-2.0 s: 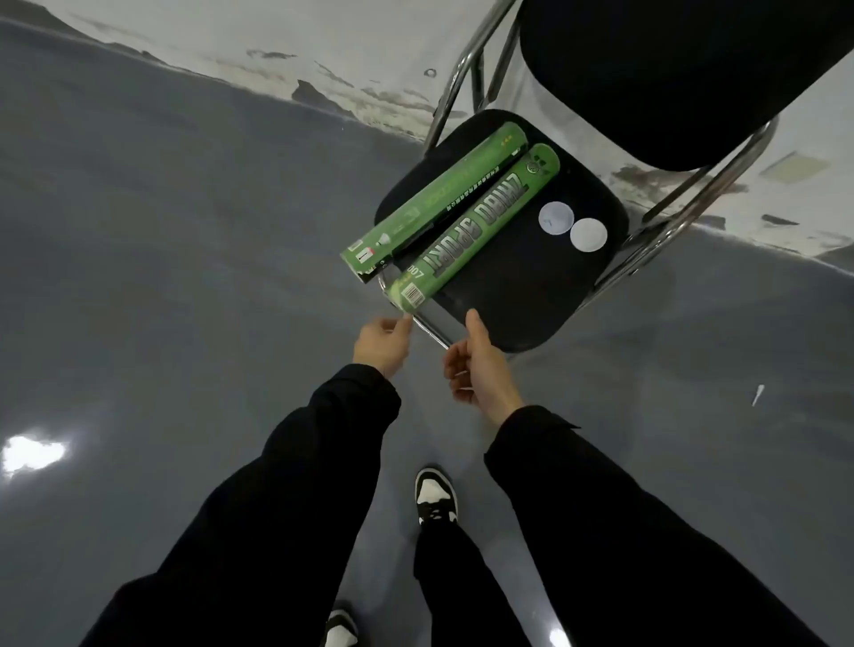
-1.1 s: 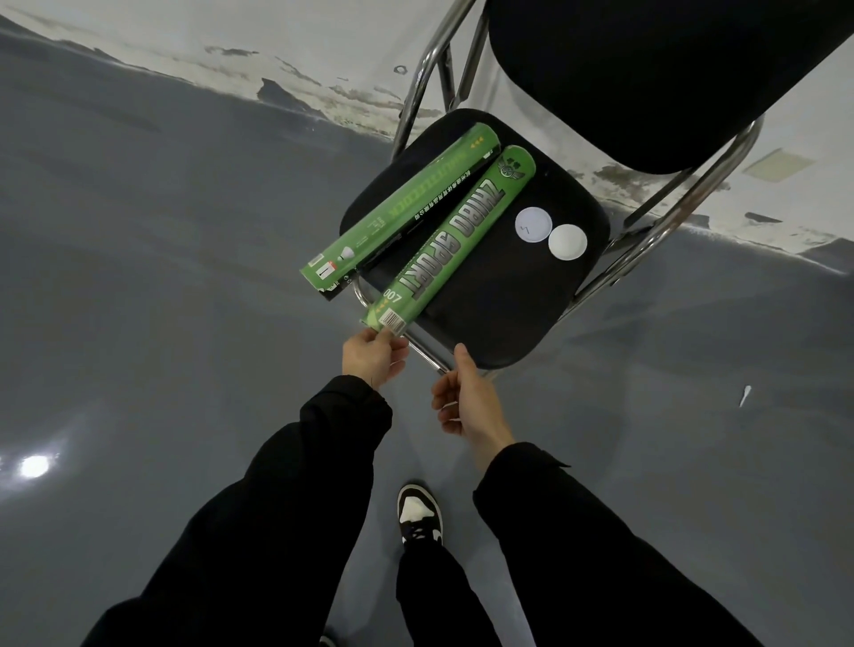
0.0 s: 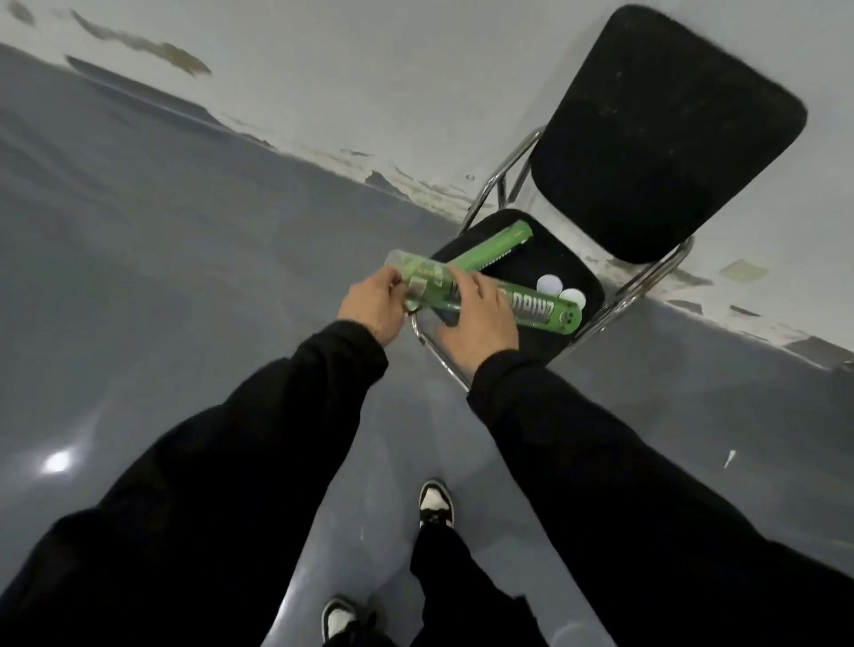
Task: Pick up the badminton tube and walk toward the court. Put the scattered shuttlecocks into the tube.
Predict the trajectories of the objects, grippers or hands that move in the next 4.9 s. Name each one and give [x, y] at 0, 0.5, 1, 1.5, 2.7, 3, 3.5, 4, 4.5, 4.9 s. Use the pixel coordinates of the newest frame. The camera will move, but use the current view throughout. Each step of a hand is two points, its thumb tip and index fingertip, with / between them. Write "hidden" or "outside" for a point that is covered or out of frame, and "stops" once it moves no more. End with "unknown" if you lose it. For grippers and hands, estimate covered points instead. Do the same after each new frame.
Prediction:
green badminton tube: [486, 293] [244, 469] outside hidden hidden hidden hidden hidden hidden hidden
left hand: [400, 287]/[399, 294] [178, 465]/[168, 435] outside outside unknown
right hand: [436, 326]/[454, 272] [248, 470]/[269, 408] outside unknown

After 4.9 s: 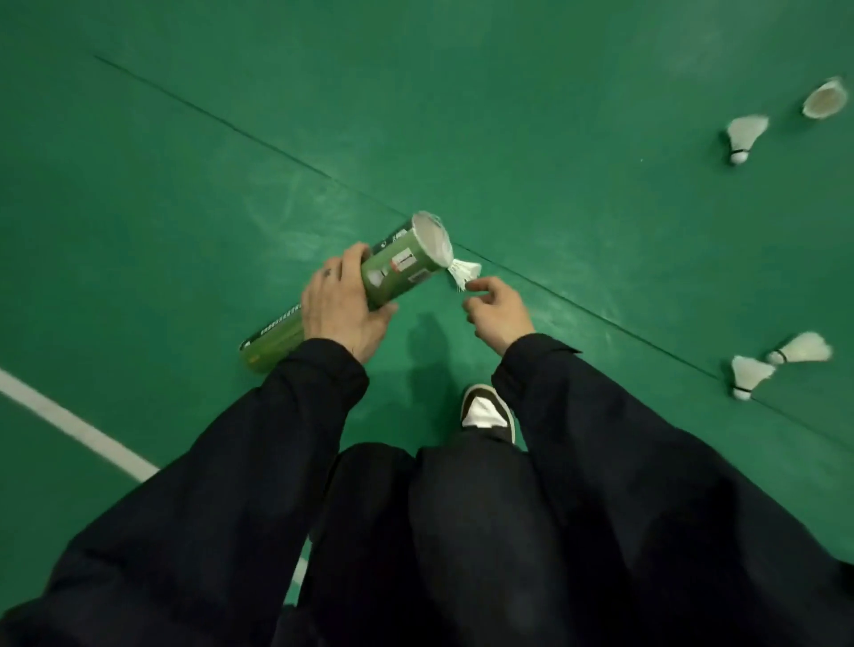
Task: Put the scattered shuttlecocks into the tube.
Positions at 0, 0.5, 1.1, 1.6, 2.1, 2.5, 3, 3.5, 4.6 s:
green badminton tube: [347, 293] [326, 283] [397, 269] [535, 293] [665, 338] [694, 329] [652, 316] [638, 311] [694, 337]
white feather shuttlecock: [463, 273] [455, 264] [502, 260] hidden hidden hidden hidden hidden hidden
white feather shuttlecock: [749, 376] [749, 376] [749, 376] [749, 376] [749, 376] [753, 376] [719, 373] [757, 359] hidden
left hand: [395, 306]/[362, 252] [364, 296]/[355, 255] [433, 298]/[431, 247] [561, 334]/[578, 274] [680, 380]/[716, 335] [711, 366]/[748, 322] [670, 348]/[704, 309] [658, 346]/[686, 305] [716, 379]/[761, 330]
right hand: [468, 301]/[466, 289] [453, 270]/[456, 271] [498, 289]/[491, 275] [622, 372]/[612, 339] [806, 452]/[803, 437] [778, 392]/[776, 376] [754, 392]/[756, 367] [804, 392]/[819, 388] outside

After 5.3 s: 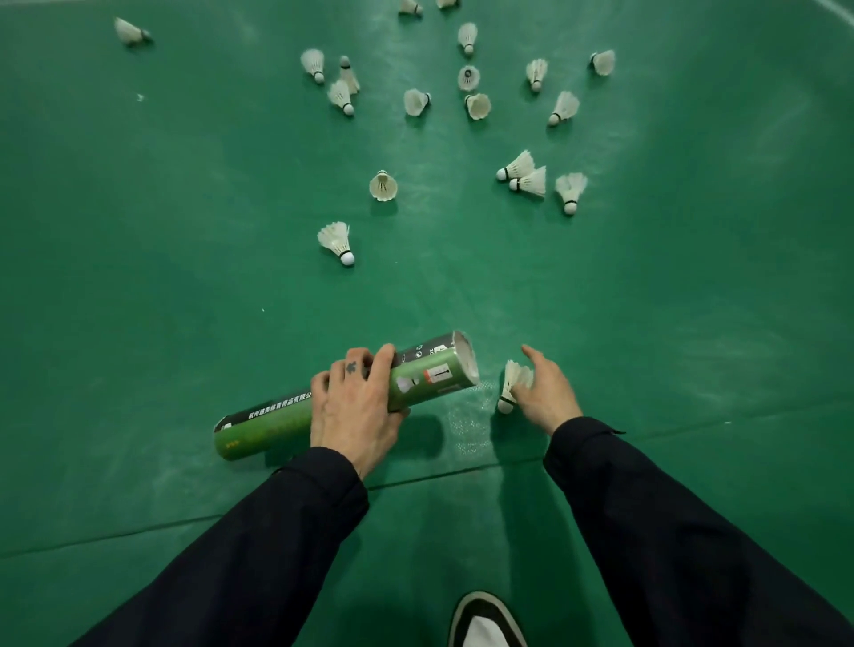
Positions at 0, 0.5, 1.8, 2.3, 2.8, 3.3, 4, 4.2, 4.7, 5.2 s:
green badminton tube: [347, 398] [340, 397] [203, 138] [178, 187] [216, 161] [170, 203] [156, 184] [152, 179] [147, 176] [216, 174]
white feather shuttlecock: [514, 384] [494, 328] hidden hidden hidden hidden hidden hidden hidden hidden
white feather shuttlecock: [338, 243] [338, 243] [338, 243] [338, 243] [338, 243] [306, 171] hidden hidden hidden hidden
left hand: [402, 408]/[388, 353] [401, 401]/[374, 341] [281, 182]/[254, 80] [231, 203]/[202, 152] [257, 182]/[242, 136] [219, 216]/[196, 171] [204, 207]/[187, 149] [203, 201]/[182, 141] [200, 198]/[182, 139] [270, 188]/[253, 139]
right hand: [517, 388]/[525, 349] [516, 348]/[522, 336] [333, 121]/[306, 88] [337, 157]/[332, 154] [315, 190]/[316, 185] [309, 178]/[314, 182] [229, 184]/[203, 167] [211, 170]/[191, 151] [204, 165]/[188, 149] [360, 157]/[353, 153]

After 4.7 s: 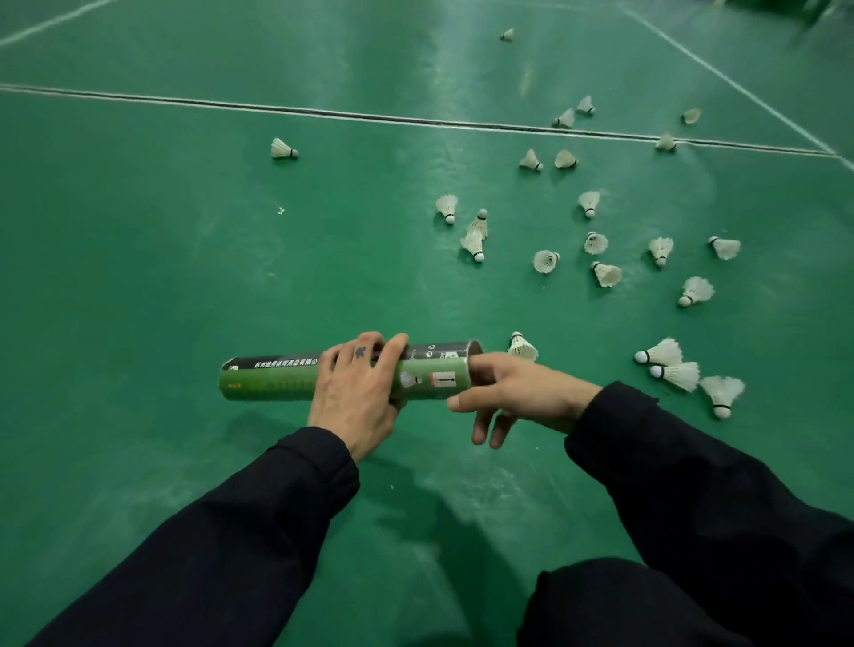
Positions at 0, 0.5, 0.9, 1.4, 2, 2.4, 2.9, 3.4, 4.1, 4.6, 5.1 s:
green badminton tube: [351, 374] [404, 363] [416, 369] [414, 373] [398, 391] [379, 389] [403, 374] [450, 361] [585, 309] [605, 322] [622, 330]
white feather shuttlecock: [522, 347] [522, 347] [520, 347] [517, 342] [458, 343] [483, 332] [491, 349] hidden hidden hidden hidden
white feather shuttlecock: [722, 395] [722, 395] [722, 395] [722, 395] [722, 395] [722, 395] [722, 395] [722, 395] [722, 395] [749, 377] [788, 352]
left hand: [396, 400]/[397, 341] [451, 381]/[447, 331] [455, 389]/[452, 340] [450, 391]/[439, 342] [425, 412]/[423, 357] [416, 403]/[402, 354] [443, 394]/[433, 340] [480, 391]/[487, 333] [613, 343]/[620, 287] [633, 352]/[636, 305] [649, 361]/[657, 321]
right hand: [448, 406]/[430, 381] [558, 369]/[551, 364] [536, 373]/[522, 356] [551, 339]/[546, 330] [470, 341]/[458, 313] [500, 323]/[497, 321] [518, 376]/[499, 357] [544, 400]/[518, 364] [746, 358]/[735, 349] [733, 403]/[723, 385] [786, 352]/[799, 341]

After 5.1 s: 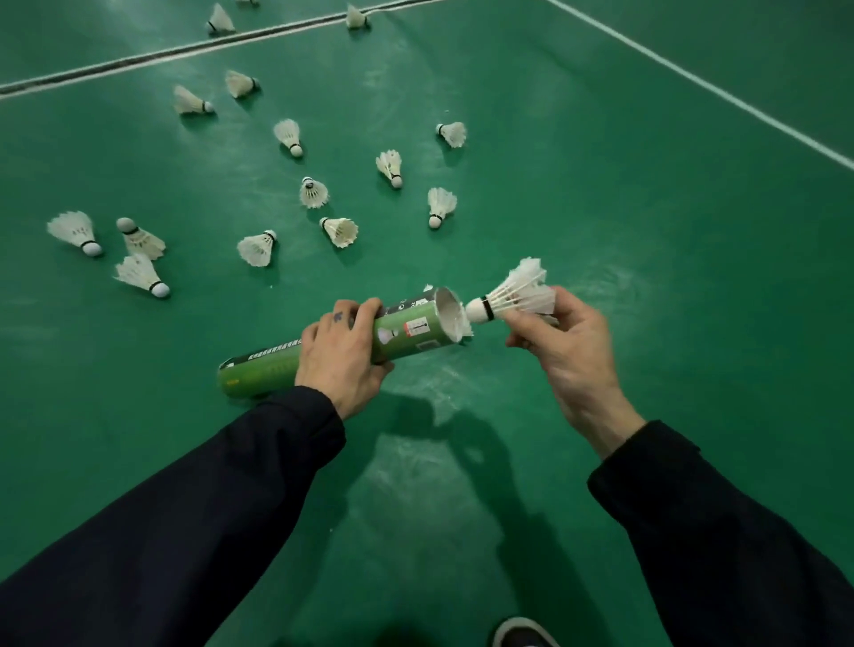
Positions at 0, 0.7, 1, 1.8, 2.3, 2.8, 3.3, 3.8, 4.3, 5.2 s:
green badminton tube: [342, 345] [303, 333] [286, 322] [248, 345] [238, 361] [243, 356] [239, 342] [236, 345] [246, 332] [247, 335]
white feather shuttlecock: [427, 306] [427, 306] [427, 306] [427, 306] [415, 313] [352, 275] [343, 279] [333, 286] hidden hidden
white feather shuttlecock: [447, 326] [447, 326] [447, 326] [447, 326] [426, 333] [377, 297] [378, 277] [380, 225] [342, 273] hidden
left hand: [392, 366]/[376, 310] [356, 364]/[350, 296] [334, 356]/[325, 286] [304, 360]/[283, 303] [292, 378]/[270, 318] [302, 363]/[271, 305] [296, 355]/[260, 296] [294, 351]/[250, 293] [302, 348]/[264, 286] [291, 360]/[282, 296]
right hand: [504, 313]/[509, 298] [403, 391]/[367, 345] [382, 379]/[351, 345] [433, 306]/[462, 293] [424, 318]/[427, 318] [369, 289]/[362, 287] [385, 289]/[352, 296] [393, 244]/[390, 188] [362, 316]/[349, 304] [344, 378]/[314, 346]

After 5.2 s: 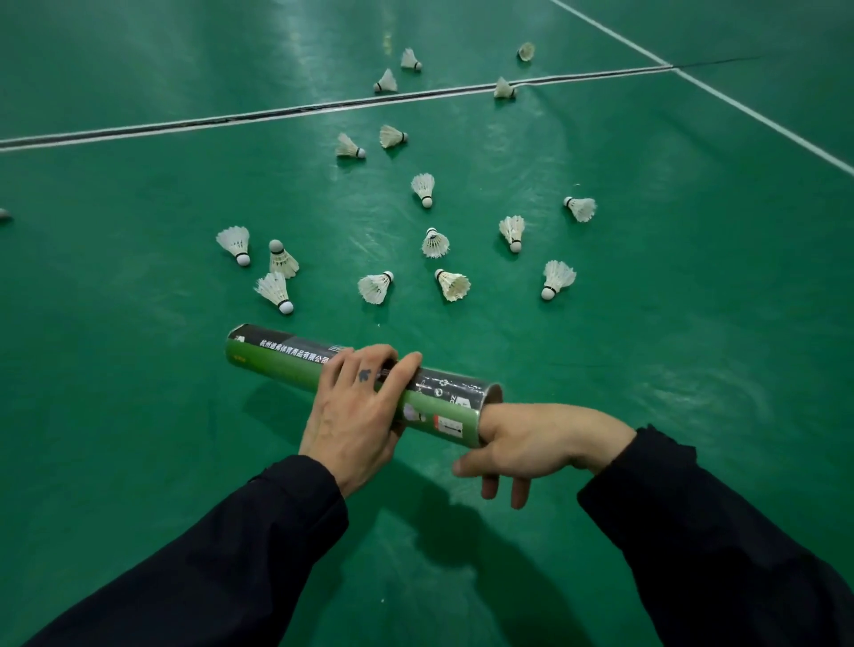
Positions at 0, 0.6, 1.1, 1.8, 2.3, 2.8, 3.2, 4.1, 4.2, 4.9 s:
green badminton tube: [363, 384] [297, 390] [231, 377] [369, 256] [397, 239] [395, 249] [364, 261] [364, 253] [363, 251] [322, 263]
white feather shuttlecock: [556, 279] [556, 279] [556, 279] [556, 279] [551, 275] [532, 204] hidden hidden hidden hidden
left hand: [395, 417]/[404, 354] [334, 431]/[341, 359] [278, 415]/[275, 343] [406, 291]/[408, 235] [429, 271]/[428, 216] [426, 278]/[413, 219] [396, 294]/[390, 231] [397, 292]/[399, 226] [397, 291]/[396, 223] [370, 281]/[355, 226]
right hand: [449, 459]/[423, 412] [372, 489]/[342, 420] [277, 468]/[259, 413] [519, 251]/[504, 243] [550, 281]/[554, 257] [539, 214]/[542, 208] [468, 279]/[424, 253] [446, 262]/[423, 252] [430, 249]/[411, 234] [469, 228]/[462, 232]

